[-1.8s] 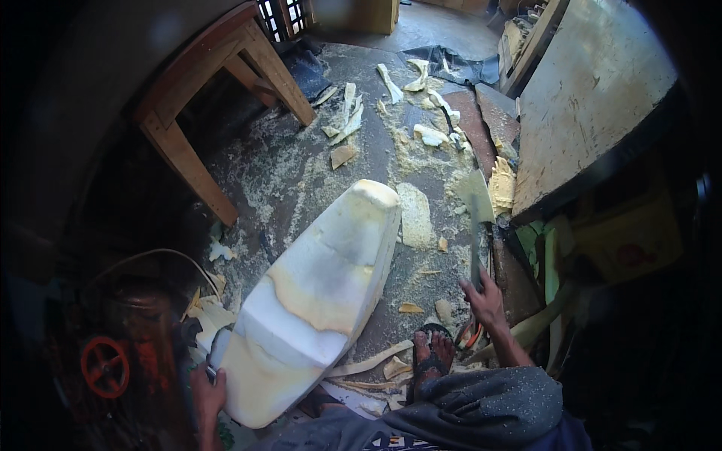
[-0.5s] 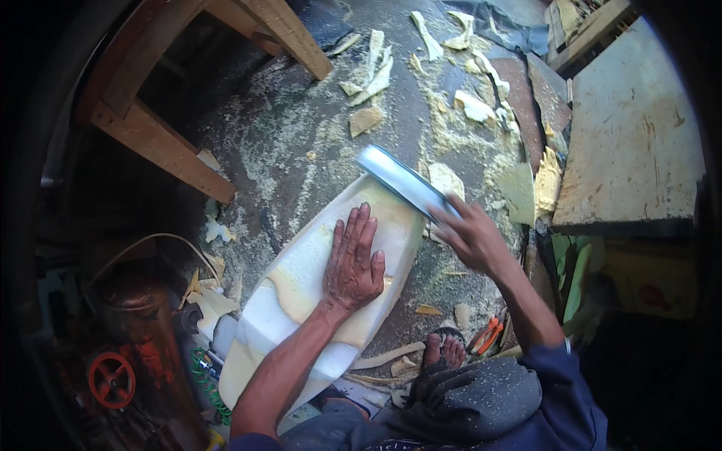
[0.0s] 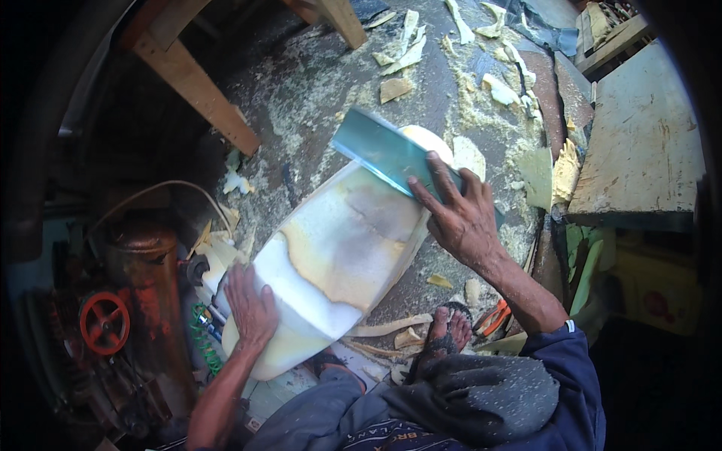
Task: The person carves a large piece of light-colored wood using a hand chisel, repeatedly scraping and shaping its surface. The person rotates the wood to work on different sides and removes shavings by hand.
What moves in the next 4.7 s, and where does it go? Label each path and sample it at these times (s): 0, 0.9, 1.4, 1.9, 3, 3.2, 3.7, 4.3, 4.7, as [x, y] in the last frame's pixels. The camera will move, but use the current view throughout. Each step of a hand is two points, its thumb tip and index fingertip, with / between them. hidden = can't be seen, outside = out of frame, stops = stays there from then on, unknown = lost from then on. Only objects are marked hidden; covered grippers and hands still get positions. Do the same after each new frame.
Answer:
large pale carved seat-shaped block: [333, 254] [331, 260] [326, 261] [325, 264] [328, 262] [327, 262] [334, 256] [345, 247] [364, 251]
flat rectangular blue-green scraping plate: [400, 160] [408, 199] [389, 247] [380, 244] [380, 238] [396, 216] [489, 117] [426, 232] [480, 185]
left hand: [273, 284]/[255, 261] [271, 291]/[249, 273] [272, 290]/[250, 271] [272, 288]/[249, 270] [272, 286]/[249, 269] [272, 286]/[250, 268] [308, 269]/[293, 240] [330, 261]/[332, 227] [423, 207]/[440, 161]
right hand: [433, 222]/[415, 193] [426, 276]/[403, 257] [435, 262]/[413, 242] [425, 270]/[402, 250] [410, 299]/[388, 281] [412, 291]/[392, 272] [474, 183]/[488, 150] [406, 266]/[421, 239] [454, 219]/[463, 207]

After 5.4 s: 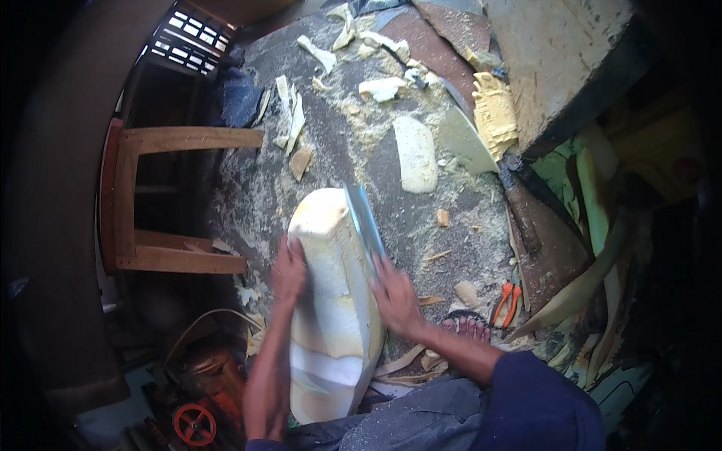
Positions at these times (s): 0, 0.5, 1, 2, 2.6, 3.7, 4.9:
large pale carved seat-shaped block: [332, 310] [332, 308] [325, 313] [322, 314] [322, 313] [322, 314] [305, 309]
flat rectangular blue-green scraping plate: [367, 231] [369, 177] [361, 225] [339, 211] [379, 179] [376, 251] [404, 232]
left hand: [292, 232]/[282, 222] [299, 255]/[290, 242] [321, 283]/[292, 264] [316, 278]/[289, 262] [335, 261]/[316, 235] [330, 243]/[320, 214] [376, 325]/[363, 328]
right hand: [374, 271]/[379, 244] [374, 238]/[377, 222] [371, 257]/[375, 234] [369, 235]/[363, 211] [389, 230]/[391, 214] [390, 286]/[395, 266] [415, 270]/[411, 233]

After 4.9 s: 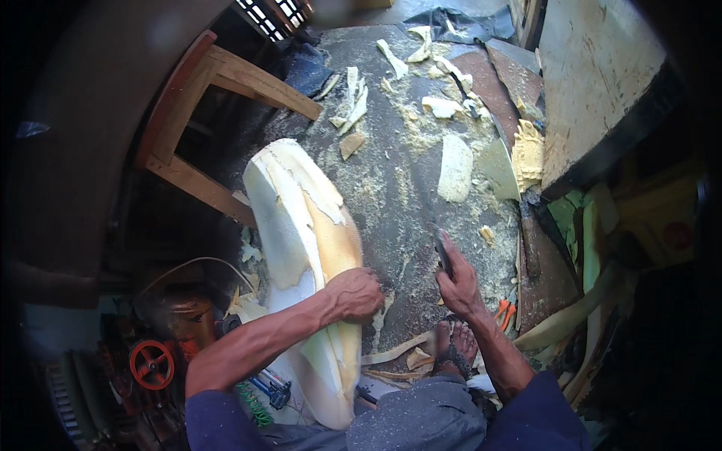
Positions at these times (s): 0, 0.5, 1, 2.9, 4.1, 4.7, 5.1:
large pale carved seat-shaped block: [314, 276] [356, 272] [347, 272] [366, 272] [371, 266] [366, 262] [369, 260]
flat rectangular blue-green scraping plate: [434, 225] [362, 177] [370, 198] [390, 202] [424, 216] [403, 219] [414, 228]
left hand: [377, 310]/[363, 310] [416, 350]/[405, 344] [402, 344]/[394, 337] [441, 365]/[445, 354] [449, 359]/[449, 355] [442, 350]/[445, 337] [443, 353]/[445, 342]
right hand: [435, 260]/[439, 229] [395, 233]/[391, 206] [397, 243]/[390, 216] [420, 263]/[418, 237] [432, 257]/[432, 228] [417, 261]/[414, 233] [422, 260]/[418, 235]

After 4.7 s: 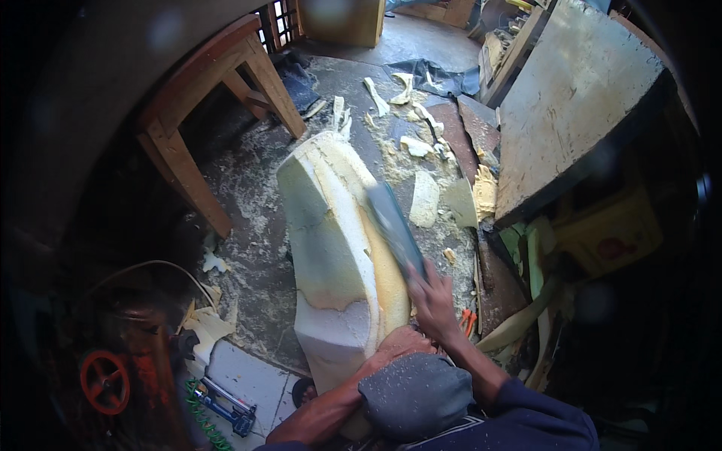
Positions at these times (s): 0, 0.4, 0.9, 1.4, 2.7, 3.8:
flat rectangular blue-green scraping plate: [397, 233] [406, 241] [389, 195] [352, 162] [374, 192] [391, 255]
left hand: [421, 354]/[422, 342] [420, 358]/[420, 349] [416, 356]/[421, 348] [433, 350]/[439, 335] [437, 353]/[433, 350] [419, 358]/[425, 340]
right hand: [410, 269]/[404, 246] [413, 268]/[407, 248] [408, 251]/[404, 234] [387, 238]/[387, 211] [395, 247]/[393, 218] [406, 291]/[402, 264]

